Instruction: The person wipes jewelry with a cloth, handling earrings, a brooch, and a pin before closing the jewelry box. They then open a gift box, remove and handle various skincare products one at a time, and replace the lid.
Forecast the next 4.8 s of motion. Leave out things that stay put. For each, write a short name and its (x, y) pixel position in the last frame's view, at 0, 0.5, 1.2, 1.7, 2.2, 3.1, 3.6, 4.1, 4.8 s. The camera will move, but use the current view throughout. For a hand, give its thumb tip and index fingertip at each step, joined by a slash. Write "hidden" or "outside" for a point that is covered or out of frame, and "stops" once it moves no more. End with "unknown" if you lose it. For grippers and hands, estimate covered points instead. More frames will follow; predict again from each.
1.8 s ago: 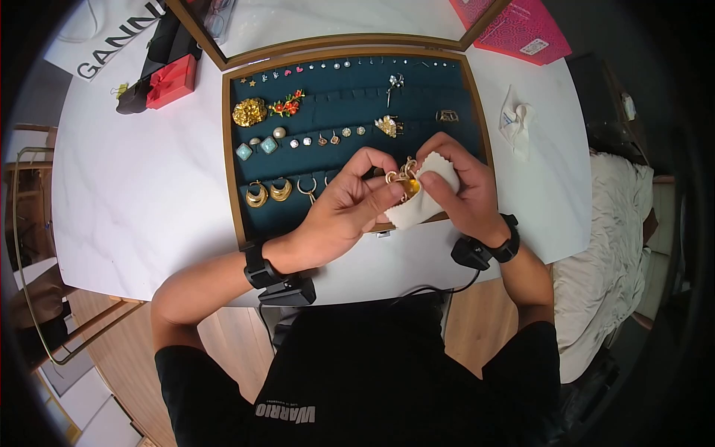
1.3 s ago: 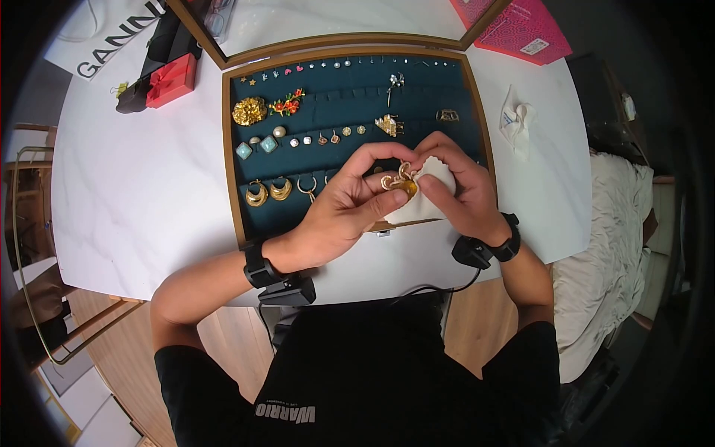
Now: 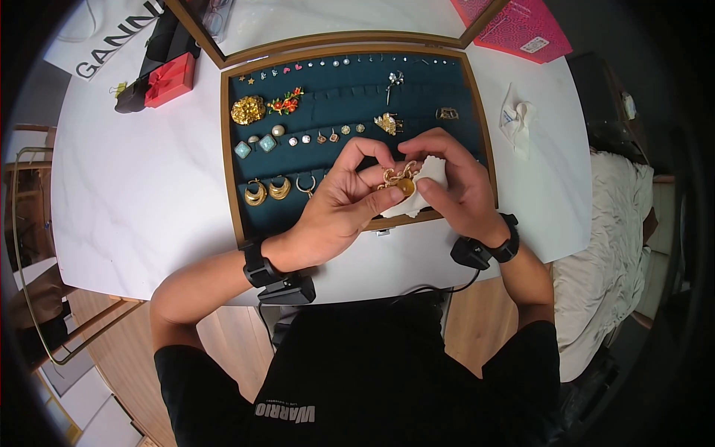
white polishing cloth: (425, 186) (431, 185) (435, 182) (443, 146) (428, 17) (410, 56) (416, 83) (419, 85) (416, 78)
gold flower brooch with amber center: (403, 183) (405, 189) (406, 196) (416, 137) outside (374, 43) (397, 75) (401, 87) (399, 75)
left hand: (394, 194)/(389, 166) (400, 208)/(391, 175) (406, 216)/(396, 188) (414, 160)/(405, 112) (388, 11)/outside (365, 48)/(371, 18) (389, 80)/(393, 50) (390, 90)/(394, 57) (393, 95)/(386, 55)
right hand: (418, 182)/(407, 149) (418, 184)/(413, 165) (417, 188)/(420, 175) (428, 128)/(428, 118) outside (396, 34)/(381, 31) (412, 61)/(389, 52) stops

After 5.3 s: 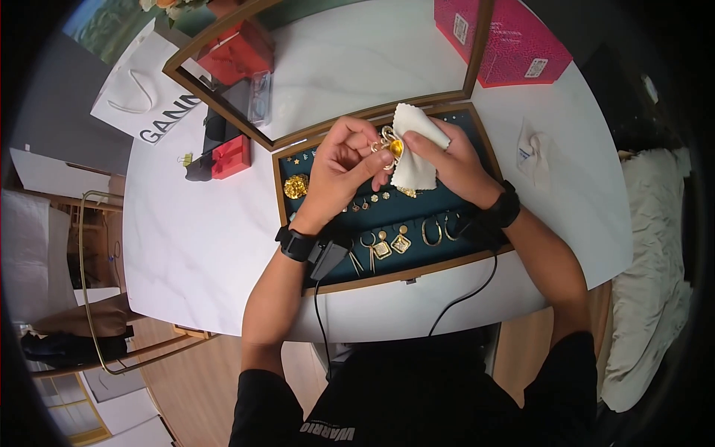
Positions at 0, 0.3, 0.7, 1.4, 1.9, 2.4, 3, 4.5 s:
white polishing cloth: (416, 146) (417, 142) (416, 140) (432, 119) (431, 120) (430, 121) (427, 120) (445, 107)
gold flower brooch with amber center: (394, 146) (395, 147) (396, 146) (375, 124) (347, 156) (353, 162) (356, 158) (365, 167)
silver crystal flower pin: (405, 156) (405, 156) (405, 156) (405, 156) (405, 156) (405, 156) (405, 156) (393, 119)
left hand: (388, 156)/(376, 139) (390, 158)/(376, 144) (393, 159)/(381, 135) (371, 137)/(363, 109) (336, 162)/(337, 148) (343, 162)/(348, 150) (339, 155)/(358, 145) (381, 122)/(382, 124)
right hand: (406, 136)/(396, 133) (406, 137)/(397, 132) (405, 137)/(393, 134) (435, 103)/(421, 120) (432, 106)/(419, 116) (429, 107)/(417, 116) (428, 108)/(417, 118) (454, 91)/(437, 111)

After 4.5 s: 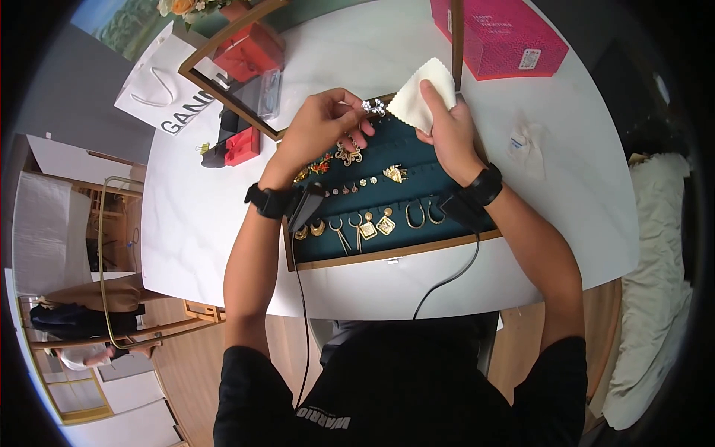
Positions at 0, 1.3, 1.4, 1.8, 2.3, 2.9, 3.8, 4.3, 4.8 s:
white polishing cloth: (423, 96) (399, 126) (397, 127) (398, 126) (393, 130) (392, 132) (398, 129) (399, 128) (408, 110)
silver crystal flower pin: (373, 108) hidden hidden hidden hidden hidden (358, 139) (358, 137) (356, 127)
left hand: (362, 112)/(365, 114) (361, 151)/(368, 146) (361, 150)/(365, 145) (364, 153)/(366, 145) (362, 153)/(363, 144) (365, 157)/(367, 149) (353, 146)/(359, 138) (349, 143)/(357, 137) (338, 137)/(348, 130)
right hand: (429, 81)/(417, 100) (375, 143)/(379, 135) (375, 142)/(379, 132) (379, 134)/(380, 129) (374, 144)/(375, 133) (375, 141)/(377, 129) (381, 137)/(377, 136) (381, 132)/(379, 135) (401, 95)/(377, 119)

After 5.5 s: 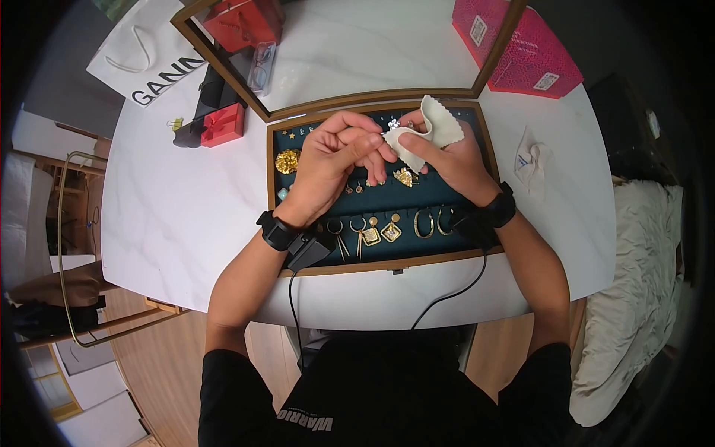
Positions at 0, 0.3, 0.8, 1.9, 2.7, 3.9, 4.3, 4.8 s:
silver crystal flower pin: (394, 126) (396, 127) hidden (397, 148) (403, 145) hidden hidden hidden
left hand: (369, 134)/(378, 129) (372, 135)/(379, 129) (383, 146)/(387, 140) (387, 152)/(389, 150) (387, 151)/(388, 148) unknown

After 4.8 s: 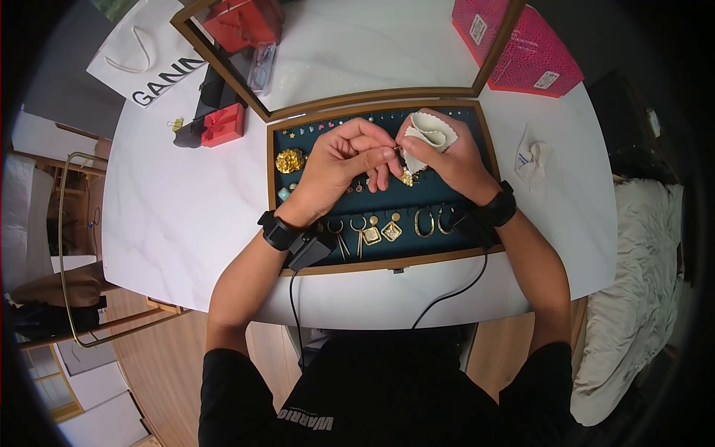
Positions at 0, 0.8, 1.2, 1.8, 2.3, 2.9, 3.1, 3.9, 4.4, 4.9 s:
white polishing cloth: (427, 136) (426, 136) (426, 134) (430, 130) (435, 125) (435, 129) (433, 131) (442, 119) (463, 110) (460, 111)
silver crystal flower pin: hidden hidden (396, 142) (397, 132) (399, 135) (397, 131) (397, 131) (404, 120) (405, 135) (406, 136)
right hand: (405, 142)/(400, 135) (403, 142)/(399, 135) (405, 136)/(397, 131) (408, 134)/(399, 123) (420, 117)/(399, 129) (408, 133)/(399, 126) (408, 132)/(400, 128) (426, 109)/(418, 115) (458, 90)/(438, 104) (454, 92)/(437, 108)

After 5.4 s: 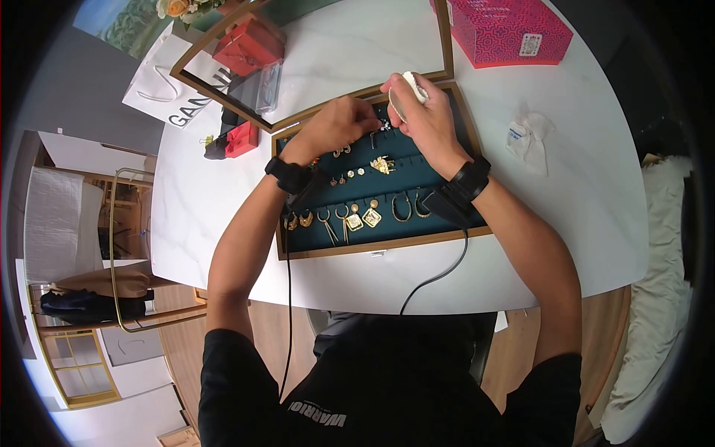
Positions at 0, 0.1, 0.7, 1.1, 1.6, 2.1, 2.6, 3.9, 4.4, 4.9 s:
white polishing cloth: (407, 94) (406, 94) (404, 95) (402, 96) (402, 97) (400, 97) (400, 98) (399, 98) (390, 103) (361, 102)
left hand: (373, 126)/(370, 126) (373, 126)/(370, 125) (376, 121)/(373, 124) (376, 121)/(373, 124) (372, 122)/(371, 122) (369, 124)/(366, 120) (370, 131)/(369, 125) (374, 129)/(377, 117) (289, 128)/(289, 124) (256, 152)/(261, 154)
right hand: (393, 78)/(385, 96) (393, 78)/(385, 96) (391, 80)/(383, 97) (388, 81)/(381, 98) (388, 82)/(380, 100) (386, 82)/(379, 100) (384, 83)/(378, 101) (384, 84)/(378, 101) (392, 78)/(374, 96) (358, 100)/(352, 99)

